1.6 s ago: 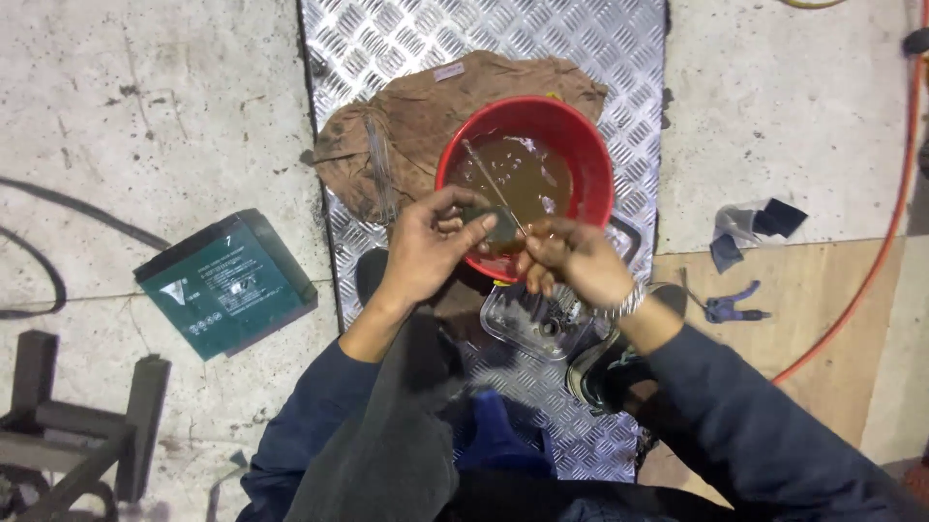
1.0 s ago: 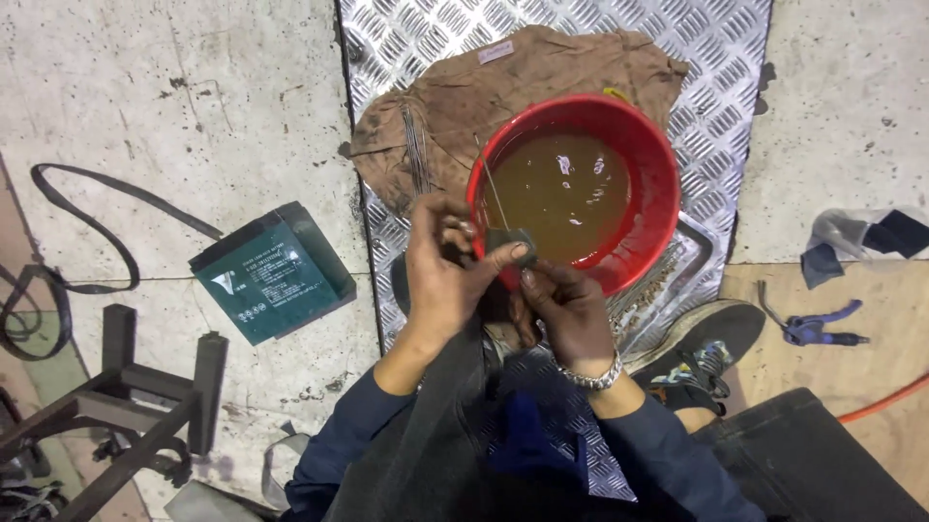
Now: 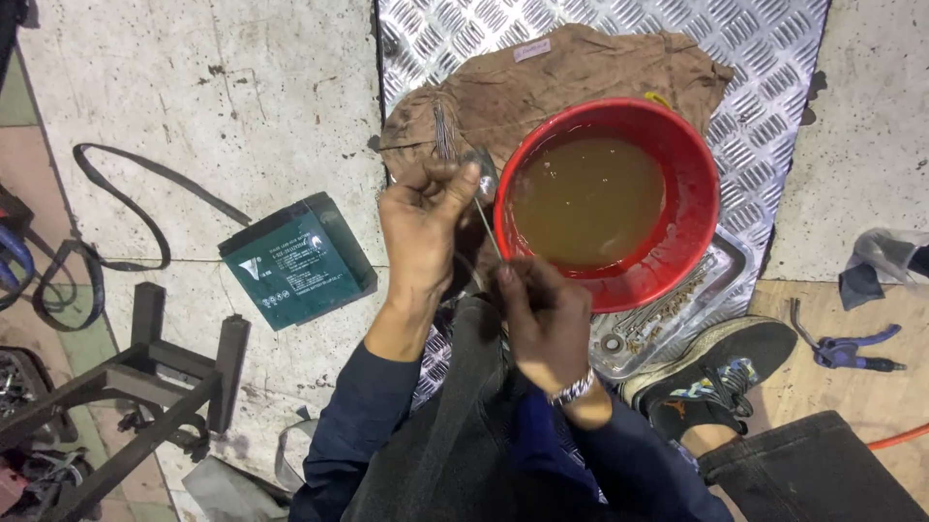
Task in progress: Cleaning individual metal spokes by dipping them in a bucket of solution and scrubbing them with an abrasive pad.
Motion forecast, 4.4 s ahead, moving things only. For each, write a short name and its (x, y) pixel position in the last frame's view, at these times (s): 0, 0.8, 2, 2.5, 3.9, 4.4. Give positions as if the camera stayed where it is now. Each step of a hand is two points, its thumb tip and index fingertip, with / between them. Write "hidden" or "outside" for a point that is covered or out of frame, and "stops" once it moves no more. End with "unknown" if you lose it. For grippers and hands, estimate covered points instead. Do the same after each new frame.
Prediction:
thin metal spoke: (485, 223) (481, 221) (451, 224) (467, 219) (620, 188) (623, 207)
small dark green abrasive pad: (480, 177) (486, 193) (444, 170) (465, 186) (610, 200) (626, 196)
left hand: (473, 170)/(460, 174) (484, 181)/(468, 197) (427, 153)/(425, 169) (458, 175)/(447, 185) (631, 200)/(600, 194) (645, 184)/(611, 190)
right hand: (506, 271)/(494, 278) (484, 248)/(487, 249) (483, 284)/(476, 302) (491, 256)/(487, 262) (616, 265)/(592, 276) (614, 270)/(588, 283)

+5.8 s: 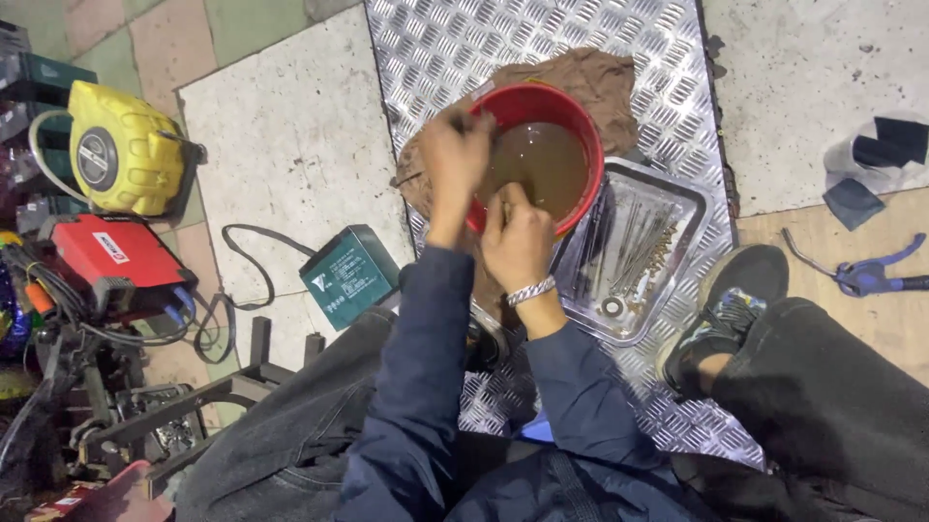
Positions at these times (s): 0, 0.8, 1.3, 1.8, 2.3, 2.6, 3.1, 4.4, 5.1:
thin metal spoke: (491, 157) (493, 139) (507, 137) (491, 117) (481, 144) (486, 152) (490, 162) (473, 159) (470, 162)
small dark green abrasive pad: (489, 122) (494, 105) (515, 140) (505, 132) (485, 120) (489, 135) (496, 161) (467, 108) (462, 113)
left hand: (484, 120)/(478, 138) (485, 94)/(495, 100) (513, 131)/(510, 142) (506, 121)/(499, 134) (489, 106)/(485, 118) (488, 131)/(479, 140) (490, 156)/(488, 146) (455, 96)/(461, 110) (450, 102)/(452, 114)
right hand: (498, 202)/(496, 209) (510, 182)/(499, 187) (523, 171)/(515, 177) (504, 180)/(501, 190) (497, 189)/(490, 197) (495, 186)/(489, 188) (529, 180)/(518, 185) (478, 204)/(474, 211) (475, 207)/(470, 209)

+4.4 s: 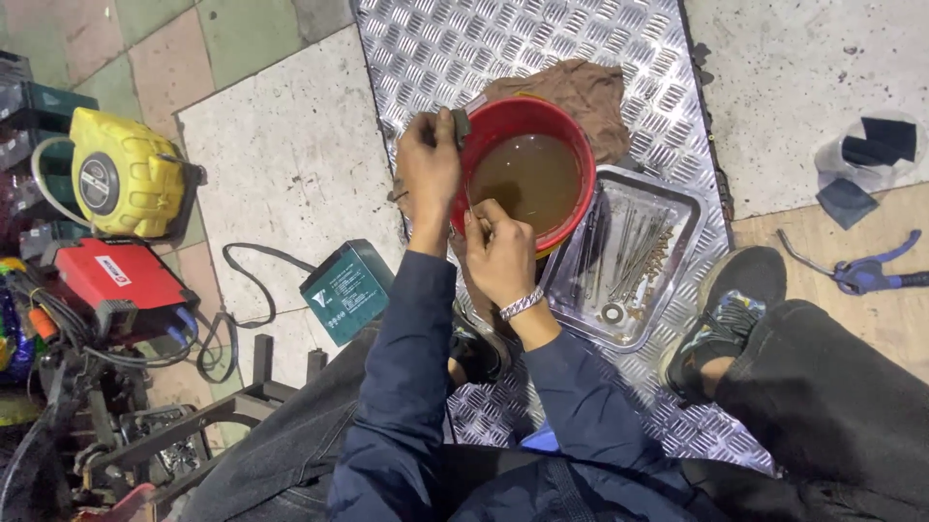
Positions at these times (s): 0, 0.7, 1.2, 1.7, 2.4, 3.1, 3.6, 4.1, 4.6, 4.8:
thin metal spoke: (466, 174) (464, 177) (468, 175) (470, 174) (468, 175) (481, 157) (483, 168) (485, 164) (492, 166) (479, 159)
small dark green abrasive pad: (459, 125) (455, 129) (464, 123) (470, 142) (465, 129) (492, 163) (482, 129) (484, 110) (498, 143) (478, 117)
left hand: (446, 114)/(454, 127) (442, 120)/(445, 131) (452, 112)/(455, 126) (457, 127)/(469, 150) (449, 113)/(459, 136) (482, 150)/(488, 167) (474, 119)/(481, 135) (468, 93)/(472, 108) (484, 132)/(496, 144) (462, 102)/(476, 111)
right hand: (472, 218)/(469, 225) (469, 221)/(464, 223) (473, 217)/(469, 223) (479, 215)/(470, 218) (477, 218)/(474, 224) (493, 208)/(484, 214) (491, 207)/(482, 216) (492, 209)/(486, 211) (498, 206)/(490, 211) (488, 209)/(479, 220)

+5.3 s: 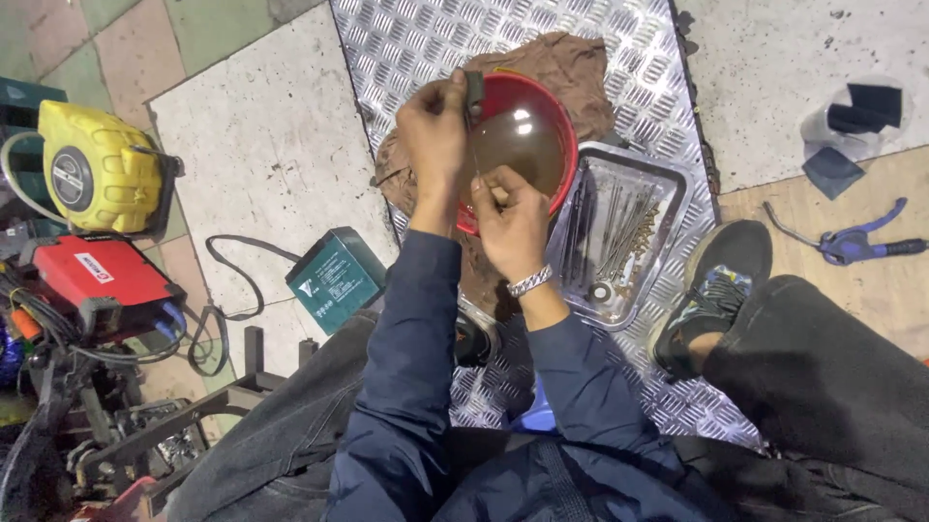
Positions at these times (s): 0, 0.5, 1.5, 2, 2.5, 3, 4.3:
thin metal spoke: (473, 144) (481, 139) (462, 150) (490, 156) (499, 167) hidden (438, 144)
small dark green abrasive pad: (473, 91) (489, 139) (459, 89) (492, 114) (489, 202) (376, 229) (396, 190)
left hand: (458, 74)/(468, 97) (480, 123)/(483, 141) (443, 72)/(452, 92) (482, 96)/(488, 116) (490, 189)/(484, 198) (368, 221)/(368, 227) (393, 194)/(389, 173)
right hand: (479, 184)/(472, 195) (488, 196)/(485, 196) (470, 196)/(465, 202) (490, 192)/(484, 189) (513, 146)/(498, 135) (465, 139)/(462, 137) (470, 109)/(473, 106)

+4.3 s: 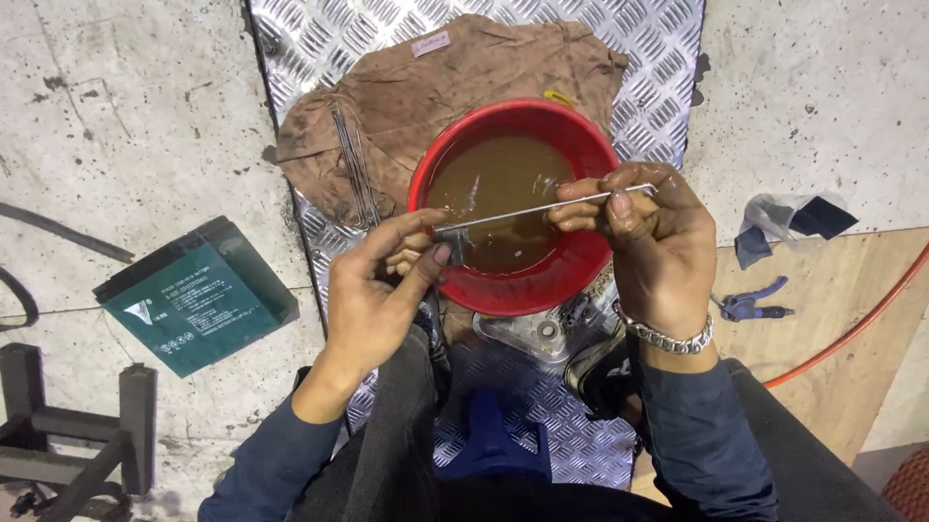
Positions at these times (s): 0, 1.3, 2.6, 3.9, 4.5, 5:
thin metal spoke: (543, 207) (482, 239) (461, 271) (411, 261) (407, 256) (408, 212)
small dark green abrasive pad: (451, 248) (441, 239) (425, 235) (405, 203) (404, 204) (426, 207)
left hand: (445, 253)/(440, 218) (441, 243)/(411, 184) (449, 246)/(410, 238) (391, 190)/(378, 205) (385, 194)/(380, 209) (410, 193)/(411, 206)
right hand: (628, 195)/(619, 181) (542, 281)/(536, 267) (486, 307)/(469, 291) (430, 310)/(422, 312) (421, 296)/(411, 307) (429, 266)/(416, 283)

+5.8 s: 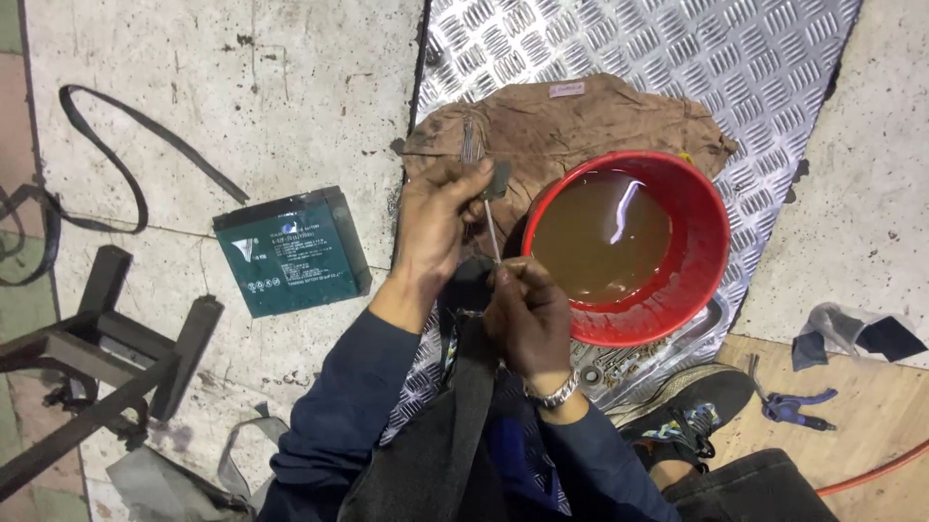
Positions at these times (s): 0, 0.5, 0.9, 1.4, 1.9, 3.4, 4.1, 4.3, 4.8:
thin metal spoke: (491, 225) (491, 207) (475, 201) (471, 192) (471, 187) (497, 205) (495, 184) (485, 202) (503, 192)
small dark green abrasive pad: (496, 178) (498, 165) (479, 152) (475, 151) (478, 155) (501, 161) (505, 169) (491, 158) (451, 130)
left hand: (488, 163)/(477, 180) (487, 147)/(478, 166) (468, 135)/(458, 150) (460, 134)/(455, 144) (467, 140)/(469, 128) (485, 147)/(477, 163) (493, 148)/(479, 174) (475, 134)/(471, 155) (446, 113)/(436, 123)
right hand: (507, 270)/(494, 278) (492, 241)/(493, 247) (483, 244)/(486, 254) (479, 227)/(485, 220) (480, 219)/(484, 204) (503, 250)/(500, 263) (512, 235)/(491, 247) (504, 258)/(486, 268) (538, 257)/(519, 264)

